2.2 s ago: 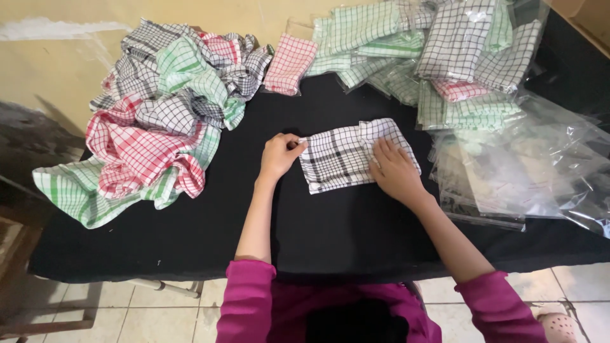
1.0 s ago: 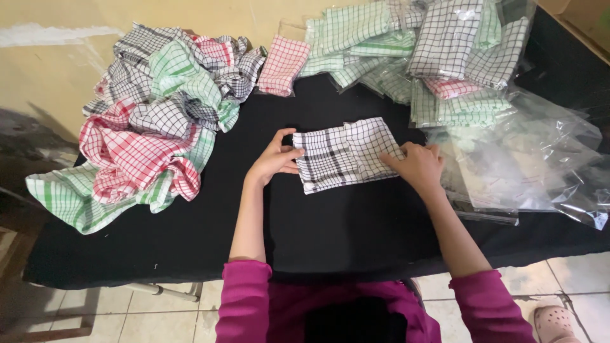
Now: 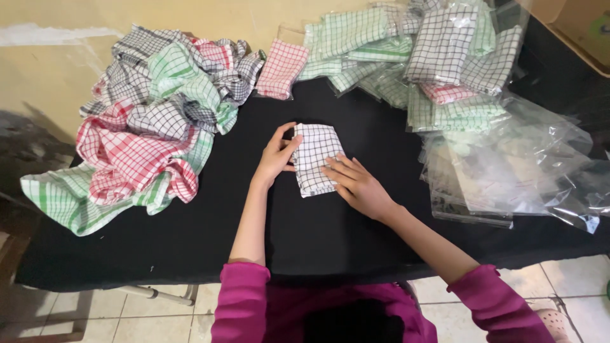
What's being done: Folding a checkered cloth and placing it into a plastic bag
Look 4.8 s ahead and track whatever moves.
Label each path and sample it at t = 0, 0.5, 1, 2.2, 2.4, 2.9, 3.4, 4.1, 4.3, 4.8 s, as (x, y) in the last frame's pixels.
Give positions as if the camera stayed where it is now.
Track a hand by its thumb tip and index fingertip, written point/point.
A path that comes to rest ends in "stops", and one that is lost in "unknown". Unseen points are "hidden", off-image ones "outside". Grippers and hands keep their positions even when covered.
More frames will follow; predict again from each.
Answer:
clear plastic bag: hidden hidden (464, 179) (329, 125) (312, 114) (305, 127) (300, 135) (302, 124) stops
left hand: (301, 137)/(296, 126) (296, 143)/(293, 127) (296, 143)/(293, 129) (306, 122)/(330, 135) (308, 136)/(313, 122) (299, 125)/(298, 112) (281, 117)/(290, 111) (261, 113)/(262, 104) (262, 113)/(263, 105) (269, 116)/(265, 103)
right hand: (336, 185)/(321, 170) (412, 141)/(409, 129) (439, 169)/(444, 156) (331, 159)/(328, 156) (316, 164)/(313, 155) (347, 138)/(350, 122) (351, 144)/(354, 120) (358, 135)/(351, 131) (349, 135)/(338, 133) (354, 137)/(346, 133)

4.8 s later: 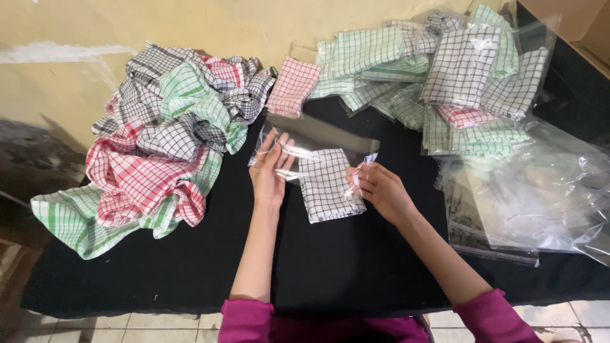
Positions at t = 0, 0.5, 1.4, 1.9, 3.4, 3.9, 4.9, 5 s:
black and white checkered cloth: (331, 186) (331, 186) (331, 186) (344, 181) (353, 172) (355, 173) (348, 177) (344, 178)
clear plastic bag: (315, 152) (319, 156) (303, 140) (299, 138) (302, 147) (308, 143) (309, 145) (315, 151)
left hand: (278, 145)/(274, 131) (285, 145)/(280, 131) (289, 152)/(274, 137) (283, 149)/(271, 134) (286, 148)/(271, 127) (296, 144)/(283, 120) (327, 160)/(288, 134) (323, 157)/(305, 134)
right hand: (365, 169)/(357, 164) (365, 167)/(349, 157) (373, 164)/(367, 162) (365, 181)/(365, 163) (376, 180)/(354, 165) (364, 179)/(360, 162) (346, 185)/(353, 170) (338, 197)/(346, 173)

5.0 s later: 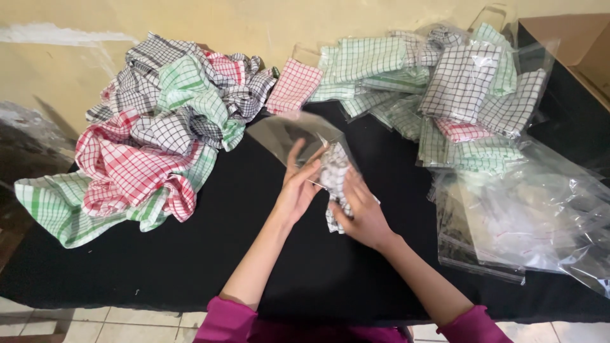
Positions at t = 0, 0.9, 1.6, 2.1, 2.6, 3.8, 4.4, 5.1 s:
black and white checkered cloth: (338, 186) (340, 177) (335, 173) (333, 177) (338, 172) (330, 173) (332, 168) (311, 151)
clear plastic bag: (311, 156) (300, 156) (315, 159) (307, 159) (319, 158) (323, 167) (337, 173) (320, 153)
left hand: (318, 163)/(302, 138) (302, 167)/(308, 151) (305, 167)/(291, 137) (299, 168)/(278, 130) (338, 186)/(325, 154) (299, 163)/(287, 139) (317, 169)/(311, 150) (285, 151)/(282, 147)
right hand: (331, 205)/(341, 181) (325, 211)/(325, 180) (328, 205)/(317, 185) (341, 184)/(339, 179) (344, 178)/(345, 170) (339, 176)/(335, 184) (352, 184)/(356, 191) (375, 163)/(353, 160)

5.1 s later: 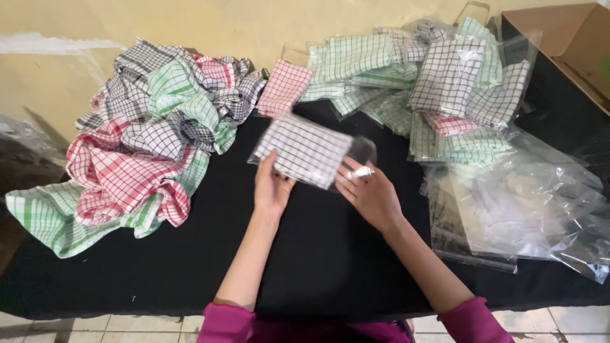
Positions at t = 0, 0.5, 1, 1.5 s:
black and white checkered cloth: (303, 151) (310, 153) (332, 161) (321, 142)
clear plastic bag: (312, 152) (319, 153) (336, 161) (326, 139)
left hand: (277, 151)/(274, 148) (292, 159)/(280, 153) (279, 153)/(294, 160) (307, 146)/(304, 139)
right hand: (367, 161)/(345, 158) (350, 174)/(352, 155) (369, 172)/(375, 160) (379, 172)/(388, 161)

